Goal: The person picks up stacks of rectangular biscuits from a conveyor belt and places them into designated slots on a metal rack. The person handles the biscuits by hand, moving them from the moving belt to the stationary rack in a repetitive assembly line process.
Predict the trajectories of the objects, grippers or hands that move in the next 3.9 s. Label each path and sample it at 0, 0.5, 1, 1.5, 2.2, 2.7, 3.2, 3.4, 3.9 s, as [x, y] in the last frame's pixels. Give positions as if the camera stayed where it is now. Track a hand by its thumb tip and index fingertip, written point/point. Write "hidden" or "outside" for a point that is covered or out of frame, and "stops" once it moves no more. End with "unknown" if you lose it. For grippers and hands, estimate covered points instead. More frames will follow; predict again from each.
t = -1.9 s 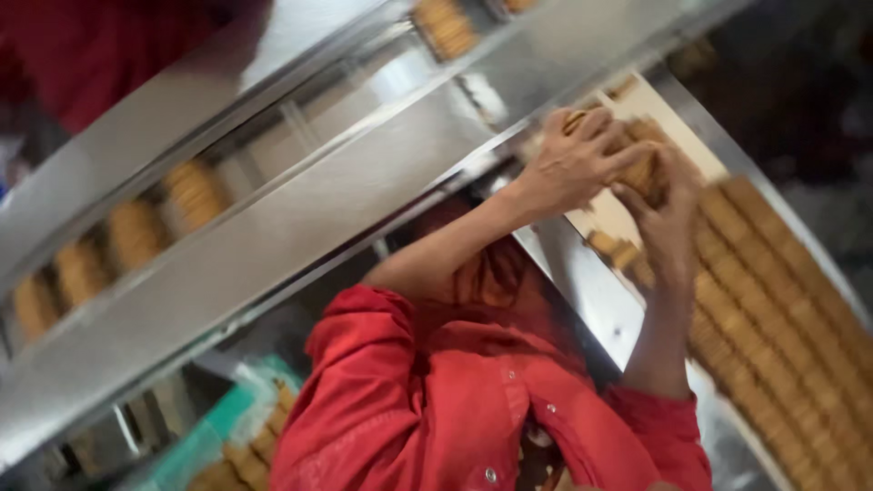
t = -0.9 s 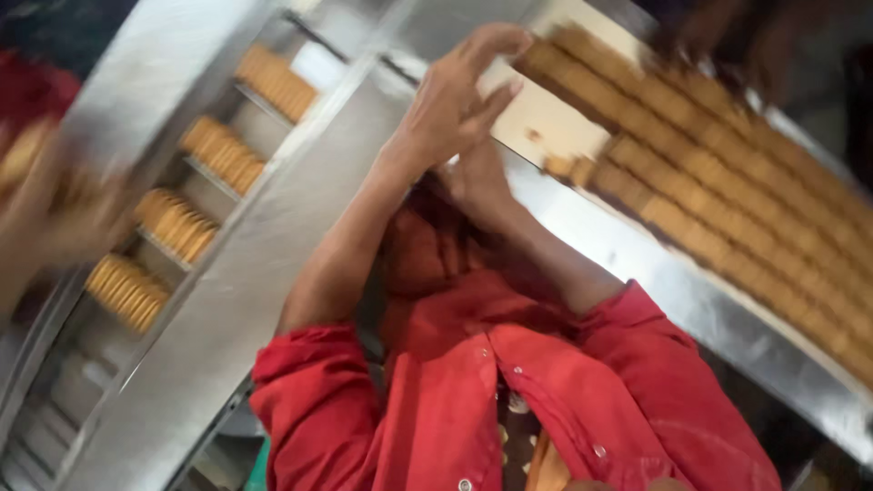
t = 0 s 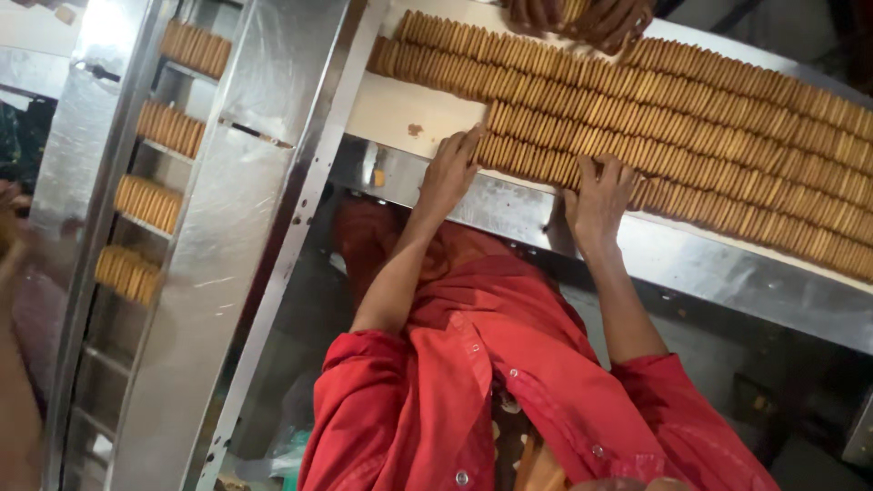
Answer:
stack of biscuits: [502, 153] [470, 170] [302, 184] outside hidden hidden hidden hidden hidden
stack of biscuits: [555, 168] [506, 178] [372, 214] [165, 87] hidden hidden hidden hidden hidden
stack of biscuits: hidden hidden hidden hidden [575, 162] [475, 136] [428, 148] [399, 112] [131, 307]
stack of biscuits: hidden hidden hidden hidden [626, 184] [523, 139] [472, 142] [462, 123] [208, 241]
left hand: [477, 172]/[478, 130] [504, 188]/[502, 140] [464, 128]/[457, 88] [168, 133]/[137, 107] [463, 179]/[464, 130] [483, 156]/[483, 110] [471, 163]/[465, 114] [468, 134]/[454, 87] [219, 269]/[154, 240]
right hand: [565, 194]/[580, 158] [528, 195]/[529, 146] [452, 160]/[464, 102] [190, 49]/[207, 31] [474, 184]/[484, 149] [545, 160]/[545, 131] [469, 159]/[470, 117] [460, 147]/[466, 94] [269, 227]/[221, 188]

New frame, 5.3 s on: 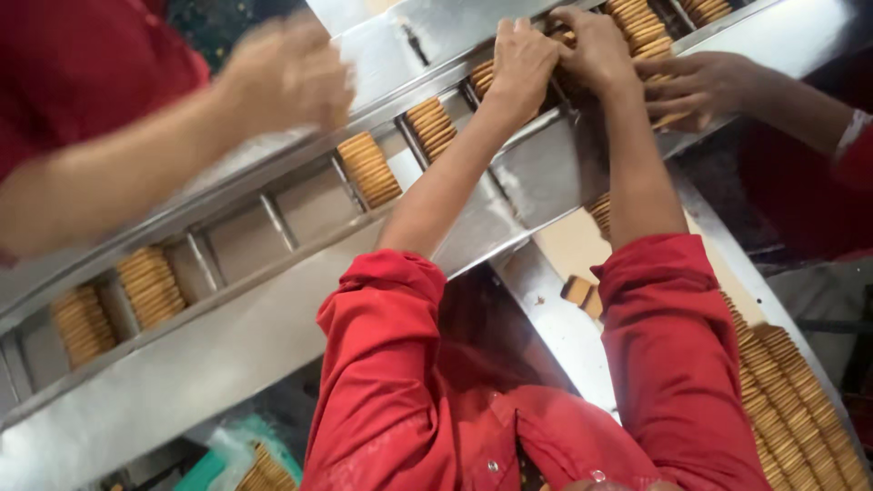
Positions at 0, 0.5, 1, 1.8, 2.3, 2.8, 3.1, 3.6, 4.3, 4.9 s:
stack of biscuits: hidden hidden hidden [551, 271] [559, 260] [553, 249] [486, 217] [344, 212] [314, 157] hidden
stack of biscuits: hidden hidden hidden [591, 318] [593, 299] [588, 278] [547, 252] [413, 221] [385, 116] hidden

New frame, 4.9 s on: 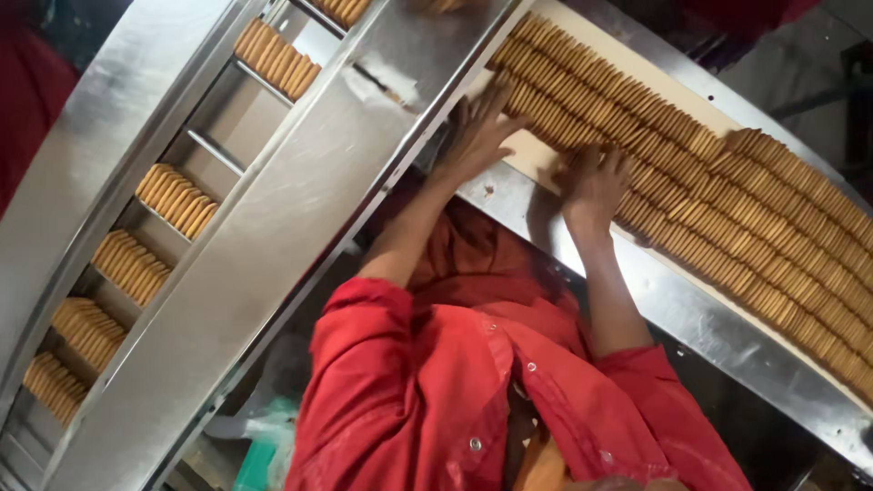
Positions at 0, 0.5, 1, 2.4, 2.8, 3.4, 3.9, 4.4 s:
stack of biscuits: [525, 105] [489, 119] [501, 119] [259, 86] hidden hidden hidden hidden
stack of biscuits: [573, 135] [527, 124] [535, 120] [339, 40] hidden hidden hidden hidden
stack of biscuits: hidden hidden hidden hidden [547, 156] [509, 182] [491, 161] [155, 225]
stack of biscuits: hidden hidden hidden hidden [593, 189] [554, 212] [548, 195] [218, 196]
left hand: [510, 153]/[529, 117] [507, 153]/[512, 105] [511, 144]/[517, 103] [329, 33]/[328, 24] [500, 179]/[514, 126] [489, 180]/[508, 147] [524, 207]/[541, 170] [209, 215]/[188, 197]
right hand: [566, 175]/[594, 144] [530, 147]/[544, 120] [528, 142]/[542, 108] unknown

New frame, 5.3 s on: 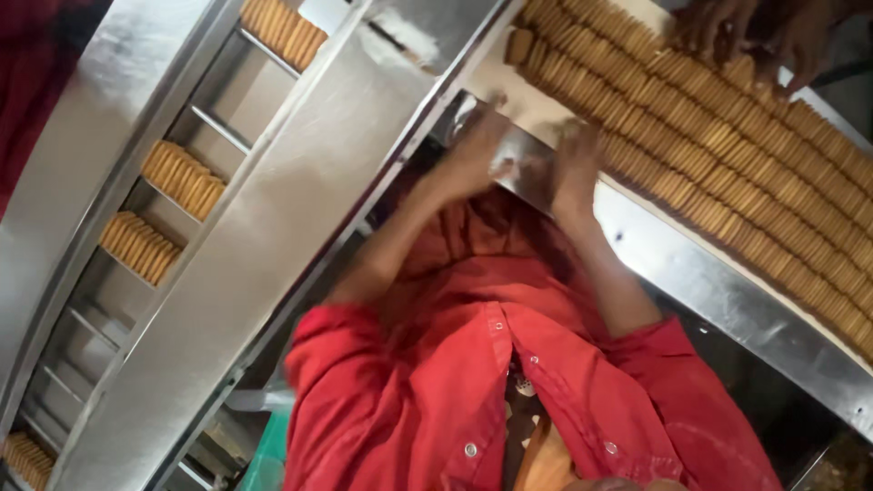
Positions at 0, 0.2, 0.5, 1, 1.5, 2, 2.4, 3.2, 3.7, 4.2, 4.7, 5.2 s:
stack of biscuits: [559, 79] [559, 79] [539, 85] [520, 86] [280, 87] [225, 93] hidden hidden hidden hidden hidden hidden
stack of biscuits: [607, 112] [607, 112] [590, 102] [561, 85] [405, 75] [313, 39] hidden hidden hidden hidden hidden hidden
stack of biscuits: hidden hidden hidden hidden hidden hidden [586, 120] [493, 153] [273, 112] [226, 111] hidden hidden
stack of biscuits: hidden hidden hidden hidden hidden hidden [637, 154] [547, 164] [379, 102] [298, 40] hidden hidden
stack of biscuits: hidden hidden hidden hidden hidden hidden hidden hidden hidden hidden [562, 125] [476, 142]
stack of biscuits: hidden hidden hidden hidden hidden hidden hidden hidden hidden hidden [608, 160] [520, 152]
left hand: [515, 168]/[516, 101] [534, 106]/[529, 45] [519, 106]/[528, 60] [544, 111]/[546, 60] [331, 100]/[312, 43] [324, 81]/[323, 42] [518, 157]/[529, 114] [542, 188]/[551, 142] [301, 142]/[275, 86] [226, 187]/[210, 169] [496, 186]/[499, 130] [471, 159]/[475, 109]
right hand: [551, 134]/[571, 119] [578, 136]/[622, 124] [581, 133]/[601, 104] [544, 110]/[561, 66] [420, 101]/[422, 39] [379, 57]/[379, 17] [503, 208]/[515, 157] [544, 185]/[560, 146] [382, 136]/[378, 70] [352, 44]/[354, 6] [560, 189]/[561, 169] [542, 169]/[541, 143]

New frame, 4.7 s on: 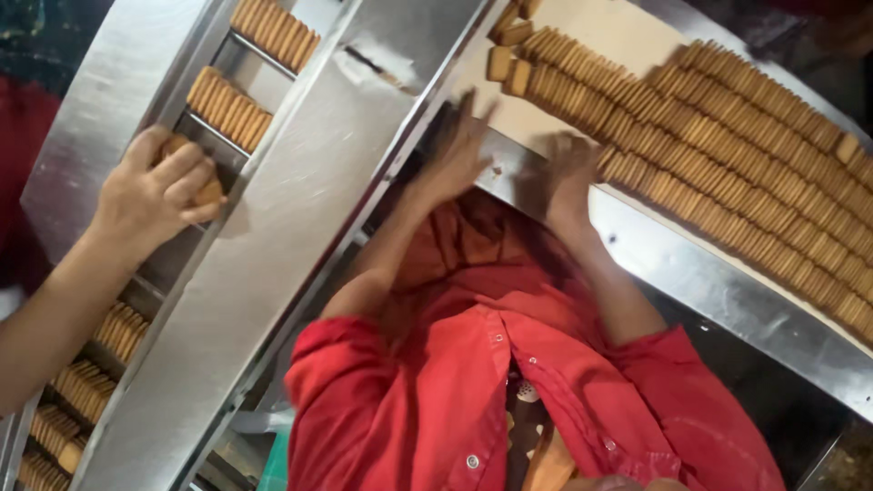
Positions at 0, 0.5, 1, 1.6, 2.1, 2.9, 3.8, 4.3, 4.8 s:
stack of biscuits: [552, 90] [470, 116] [466, 112] [436, 109] [347, 86] hidden hidden hidden hidden
stack of biscuits: [600, 120] [514, 121] [510, 112] [479, 106] [471, 48] [204, 74] hidden hidden hidden
stack of biscuits: hidden hidden hidden hidden hidden [505, 156] [499, 146] [445, 115] [1, 259]
stack of biscuits: hidden hidden hidden hidden hidden [551, 195] [549, 168] [518, 128] [194, 224]
left hand: [493, 157]/[492, 101] [465, 134]/[466, 83] [473, 137]/[468, 85] [480, 134]/[470, 85] [367, 93]/[345, 46] [283, 168]/[259, 126] [480, 155]/[492, 112] [493, 150]/[502, 113] [120, 221]/[39, 194]
right hand: [556, 154]/[555, 134] [537, 135]/[533, 109] [541, 121]/[552, 93] [488, 117]/[484, 82] [457, 74]/[475, 9] [306, 146]/[293, 89] [579, 201]/[579, 156] [502, 147]/[515, 107] [219, 240]/[170, 191]

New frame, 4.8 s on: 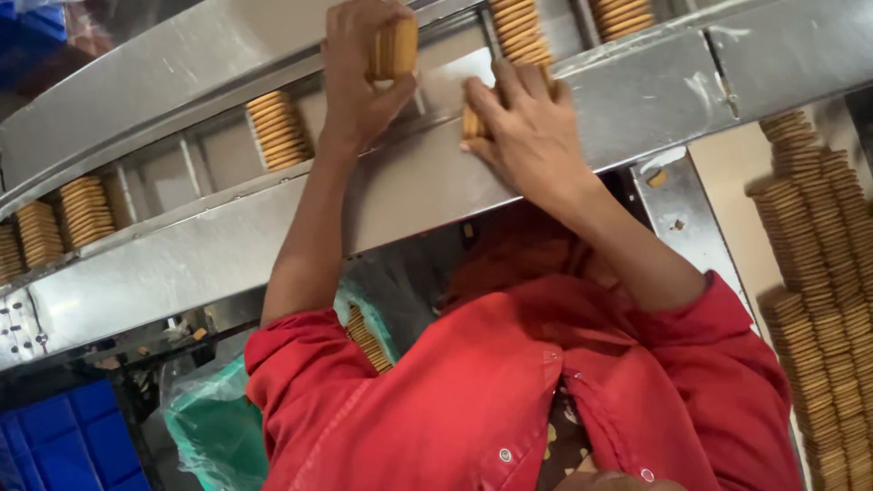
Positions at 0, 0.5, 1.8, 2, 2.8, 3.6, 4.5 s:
stack of biscuits: [390, 48] [337, 101] hidden hidden hidden hidden hidden
stack of biscuits: [483, 117] [475, 57] hidden hidden hidden hidden hidden
stack of biscuits: hidden hidden [692, 226] [693, 231] [701, 181] [413, 99] hidden
stack of biscuits: hidden hidden [735, 255] [740, 263] [758, 237] [512, 57] hidden
left hand: [416, 77]/[405, 18] [356, 126]/[355, 90] [683, 254]/[727, 214] [683, 257]/[727, 220] [719, 218]/[769, 196] [416, 115]/[413, 61] [652, 318]/[699, 277]
right hand: [469, 142]/[479, 80] [611, 29]/[611, 27] [732, 275]/[753, 254] [760, 289]/[784, 265] [705, 252]/[772, 207] [509, 42]/[530, 39] [670, 363]/[726, 354]

